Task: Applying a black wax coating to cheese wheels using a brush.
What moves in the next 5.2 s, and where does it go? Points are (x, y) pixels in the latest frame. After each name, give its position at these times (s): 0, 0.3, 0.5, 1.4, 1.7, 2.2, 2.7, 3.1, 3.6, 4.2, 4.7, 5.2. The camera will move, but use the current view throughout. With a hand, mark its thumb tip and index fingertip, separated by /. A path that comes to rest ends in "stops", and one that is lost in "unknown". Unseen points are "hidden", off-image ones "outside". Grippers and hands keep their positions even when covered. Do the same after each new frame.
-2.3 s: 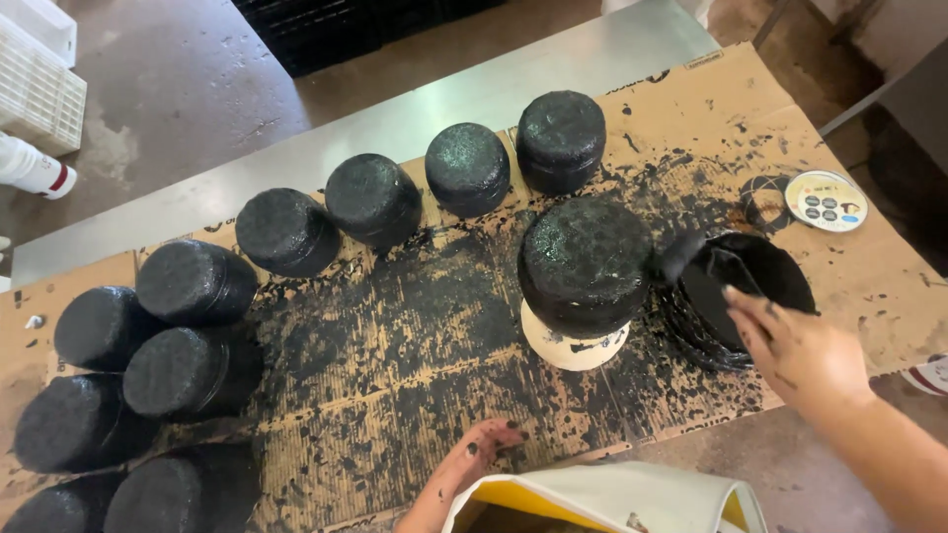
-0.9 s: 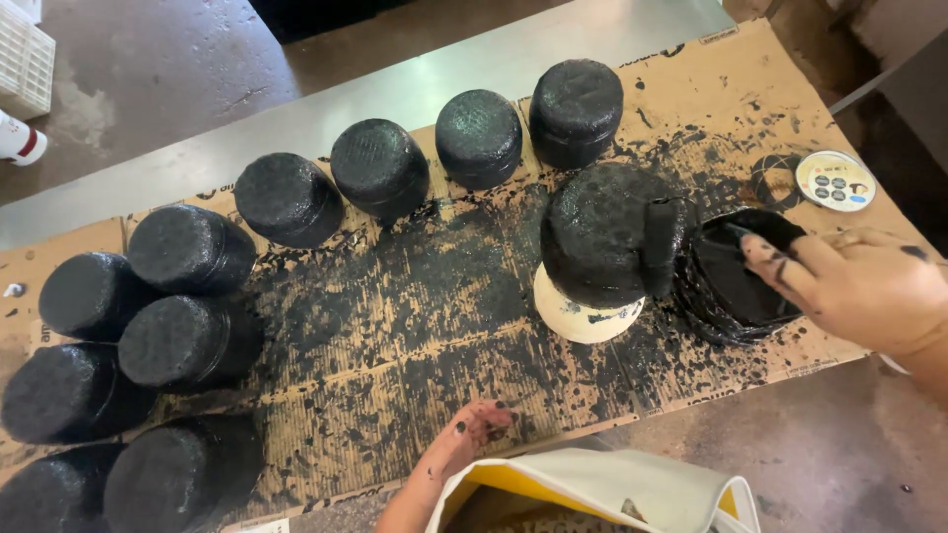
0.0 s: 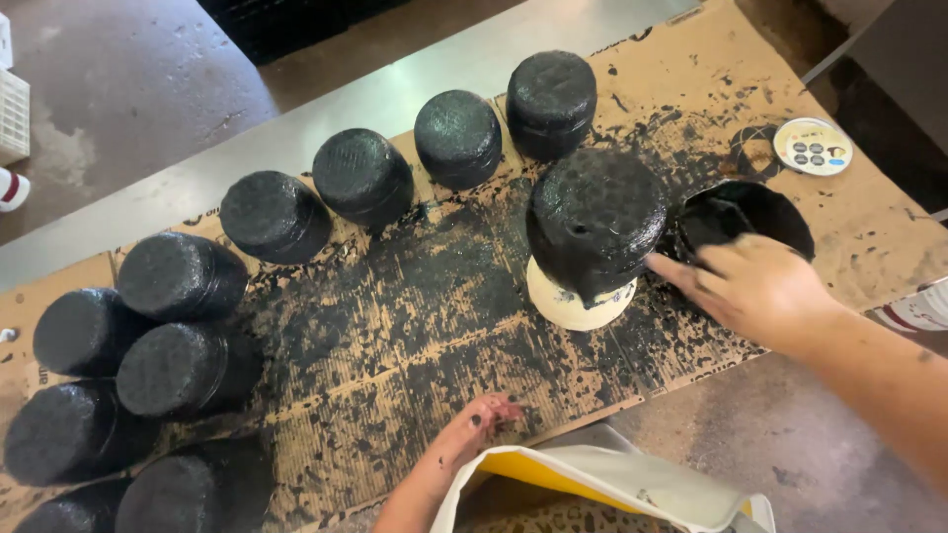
small black-coated paint roller: (630, 262) (717, 205) (679, 219) (795, 262) (764, 301) (759, 311) (782, 310) stops
black waxed cheese wheel: (595, 219) (595, 219) (595, 219) (595, 219) (595, 219) (595, 219) (595, 219) (595, 219) (596, 211) (610, 228) (515, 283) (354, 334)
left hand: (483, 420)/(511, 413) (467, 423)/(502, 412) (468, 416)/(506, 411) (534, 410)/(554, 395) (570, 403)/(584, 384) (597, 378)/(565, 351) (509, 280)/(517, 284) (489, 238)/(528, 259) (502, 227)/(540, 261) (501, 235)/(519, 253) (377, 325)/(433, 319) (246, 387)/(307, 375)
right hand: (691, 282)/(642, 241) (780, 266)/(761, 228) (731, 273)/(725, 241) (825, 301)/(828, 289) (778, 338)/(779, 329) (781, 342)/(775, 326) (761, 239)/(743, 229) (654, 183)/(631, 204) unknown

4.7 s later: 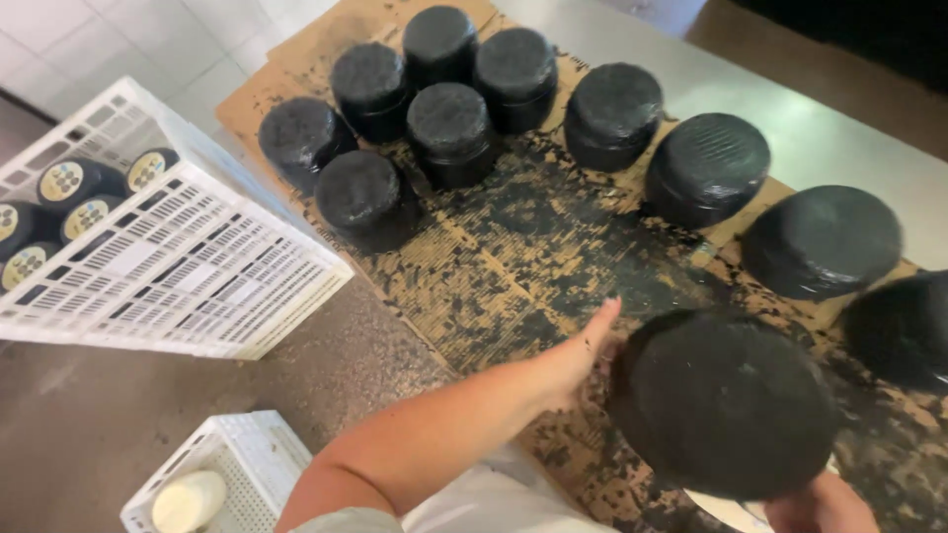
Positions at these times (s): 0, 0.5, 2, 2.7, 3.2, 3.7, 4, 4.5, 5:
black waxed cheese wheel: (723, 403) (562, 253) (535, 216) stops
left hand: (621, 291)/(631, 331) (482, 196)/(506, 234) (471, 282)/(466, 281) (453, 494)/(447, 482) unknown
right hand: (800, 433)/(793, 438) (640, 303)/(643, 307) (591, 336)/(591, 332) outside outside outside outside (183, 512)/(218, 478) (154, 515)/(174, 488)

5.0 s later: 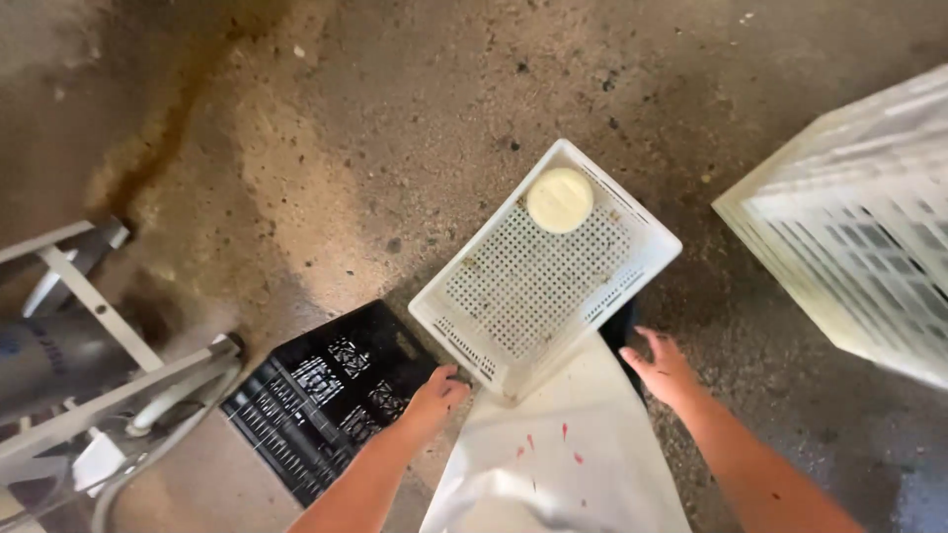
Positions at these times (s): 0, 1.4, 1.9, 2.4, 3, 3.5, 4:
pale yellow unwaxed cheese wheel: (560, 200) (560, 287) (617, 404) outside outside outside outside
left hand: (471, 384)/(460, 368) (525, 319)/(517, 314) unknown
right hand: (624, 344)/(643, 327) (562, 235)/(541, 259) (707, 423)/(666, 372) outside outside outside outside

